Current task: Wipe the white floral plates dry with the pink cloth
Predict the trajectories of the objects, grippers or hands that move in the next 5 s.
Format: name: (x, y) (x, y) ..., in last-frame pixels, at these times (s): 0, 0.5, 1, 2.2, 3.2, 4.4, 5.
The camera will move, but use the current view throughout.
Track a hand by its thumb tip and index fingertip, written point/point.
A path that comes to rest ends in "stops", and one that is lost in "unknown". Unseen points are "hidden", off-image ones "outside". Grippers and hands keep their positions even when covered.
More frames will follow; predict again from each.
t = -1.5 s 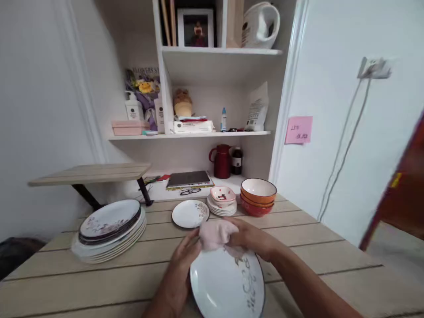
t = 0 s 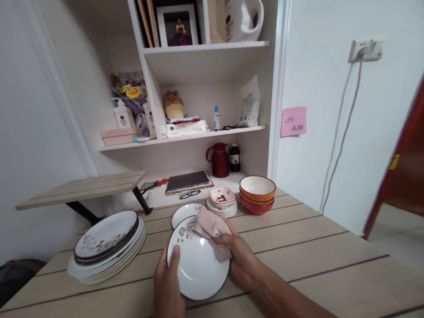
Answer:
white floral plate: (199, 258) (193, 254) (193, 253) (212, 265) (212, 269) (214, 266) (217, 267)
pink cloth: (213, 229) (212, 231) (214, 236) (236, 207) (202, 241) (225, 268) (224, 250)
left hand: (179, 246)/(173, 239) (176, 247)/(167, 240) (177, 249)/(172, 243) (199, 255)/(204, 250) (196, 249)/(204, 240) (193, 249)/(208, 242) (192, 248)/(209, 241)
right hand: (217, 241)/(213, 216) (213, 251)/(212, 220) (213, 237)/(216, 220) (235, 215)/(234, 201) (211, 255)/(196, 241) (235, 278)/(221, 264) (241, 290)/(216, 254)

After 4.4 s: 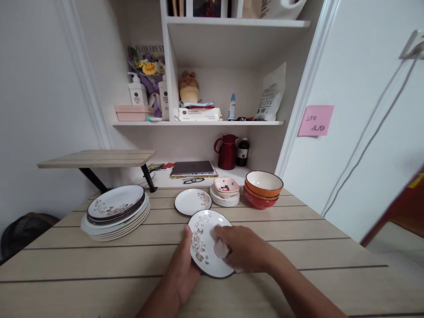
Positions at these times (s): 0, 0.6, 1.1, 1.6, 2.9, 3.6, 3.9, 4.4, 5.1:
white floral plate: (212, 244) (215, 246) (218, 248) (220, 250) (218, 246) (216, 247) (219, 247) (217, 248) (221, 252)
pink cloth: (221, 247) (223, 232) (218, 213) (200, 225) (230, 235) (225, 267) (223, 215) (208, 257) (203, 232)
left hand: (194, 227)/(208, 224) (194, 225)/(210, 223) (196, 225)/(211, 222) (193, 226)/(211, 222) (197, 228)/(211, 225) (190, 226)/(215, 227) (194, 226)/(212, 223) (190, 226)/(217, 227) (193, 226)/(215, 224)
right hand: (230, 257)/(218, 244) (234, 268)/(214, 235) (223, 225)/(218, 208) (211, 236)/(198, 237) (239, 243)/(233, 240) (236, 280)/(226, 272) (227, 224)/(223, 222) (221, 274)/(213, 268) (208, 247)/(198, 237)

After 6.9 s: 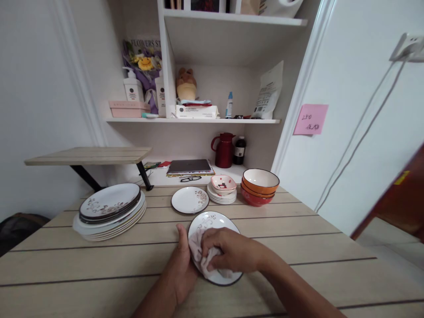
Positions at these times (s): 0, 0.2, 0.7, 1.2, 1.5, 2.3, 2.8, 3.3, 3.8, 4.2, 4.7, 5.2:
white floral plate: (215, 248) (218, 247) (217, 248) (218, 246) (217, 248) (213, 242) (217, 245) (214, 245) (213, 244) (218, 247) (214, 245) (209, 241)
pink cloth: (205, 254) (230, 249) (197, 229) (224, 221) (200, 226) (227, 240) (216, 216) (199, 242) (230, 260) (214, 219) (203, 256) (222, 227)
left hand: (187, 222)/(215, 224) (195, 222)/(216, 225) (188, 222)/(210, 219) (196, 224)/(210, 222) (189, 222)/(210, 220) (192, 223)/(206, 223) (192, 222)/(209, 222) (191, 223)/(210, 224) (189, 223)/(209, 222) (193, 222)/(210, 221) (196, 224)/(209, 224) (196, 224)/(205, 220)
right hand: (210, 273)/(202, 264) (232, 258)/(223, 250) (205, 249)/(194, 243) (227, 225)/(222, 220) (208, 248)/(194, 239) (238, 257)/(227, 241) (218, 224)/(215, 219) (206, 248)/(200, 243) (238, 272)/(228, 264) (216, 223)/(213, 218) (207, 264)/(204, 256) (226, 236)/(222, 227)

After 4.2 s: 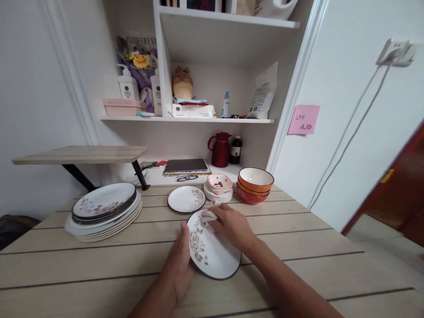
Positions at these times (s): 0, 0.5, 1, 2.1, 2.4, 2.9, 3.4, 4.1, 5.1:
white floral plate: (214, 245) (210, 243) (205, 240) (207, 244) (207, 243) (204, 241) (202, 238) (204, 239) (206, 242)
pink cloth: (210, 217) (199, 254) (218, 225) (218, 225) (218, 225) (224, 211) (226, 215) (224, 209) hidden
left hand: (189, 221)/(206, 220) (192, 223)/(205, 223) (192, 222)/(201, 219) (195, 224)/(204, 220) (195, 224)/(203, 221) (191, 224)/(201, 221) (186, 223)/(196, 220) (186, 223)/(195, 221) (190, 223)/(201, 223)
right hand: (212, 221)/(209, 217) (203, 262)/(200, 255) (222, 234)/(218, 225) (217, 231)/(219, 222) (217, 232)/(218, 222) (223, 215)/(219, 207) (227, 216)/(220, 197) (223, 201)/(217, 211) (217, 228)/(207, 210)

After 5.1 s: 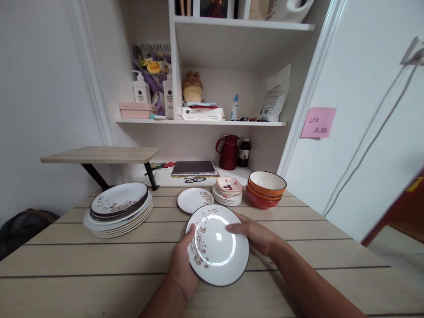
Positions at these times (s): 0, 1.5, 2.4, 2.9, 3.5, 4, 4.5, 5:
white floral plate: (217, 245) (216, 245) (226, 222) (216, 226) (217, 232) (226, 243) stops
pink cloth: hidden hidden hidden (243, 219) (232, 205) (232, 203) (201, 245) (226, 203)
left hand: (201, 224)/(212, 225) (198, 223)/(207, 222) (225, 262)/(228, 224) (218, 244)/(218, 225) (216, 235)/(210, 221) (226, 249)/(221, 229) unknown
right hand: (229, 231)/(217, 213) (227, 233)/(216, 215) (238, 215)/(234, 213) (245, 194)/(232, 211) (237, 209)/(228, 193) (237, 207)/(226, 199) (209, 257)/(197, 258) (233, 210)/(219, 204)

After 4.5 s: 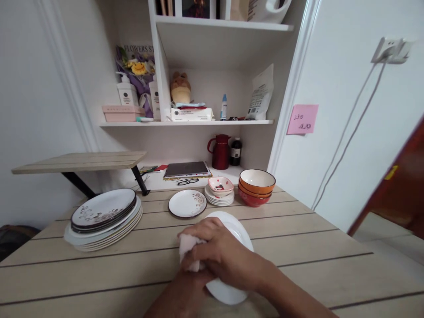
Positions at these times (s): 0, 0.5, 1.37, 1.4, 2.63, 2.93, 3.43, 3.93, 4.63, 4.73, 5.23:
white floral plate: (216, 246) (216, 246) (197, 231) (200, 232) (231, 248) (226, 246) (204, 251) (211, 256) (206, 247) stops
pink cloth: (190, 251) (216, 205) (196, 232) (198, 230) (233, 199) (238, 205) (219, 211) (225, 204) (205, 222) (206, 226) (211, 221)
right hand: (199, 263)/(186, 266) (223, 212)/(208, 206) (199, 240)/(186, 240) (202, 235)/(189, 235) (231, 196)/(221, 204) (232, 215)/(221, 203) (216, 226)/(210, 207) (222, 210)/(223, 201) (218, 232)/(203, 209) (220, 229)/(204, 219) (218, 226)/(210, 215)

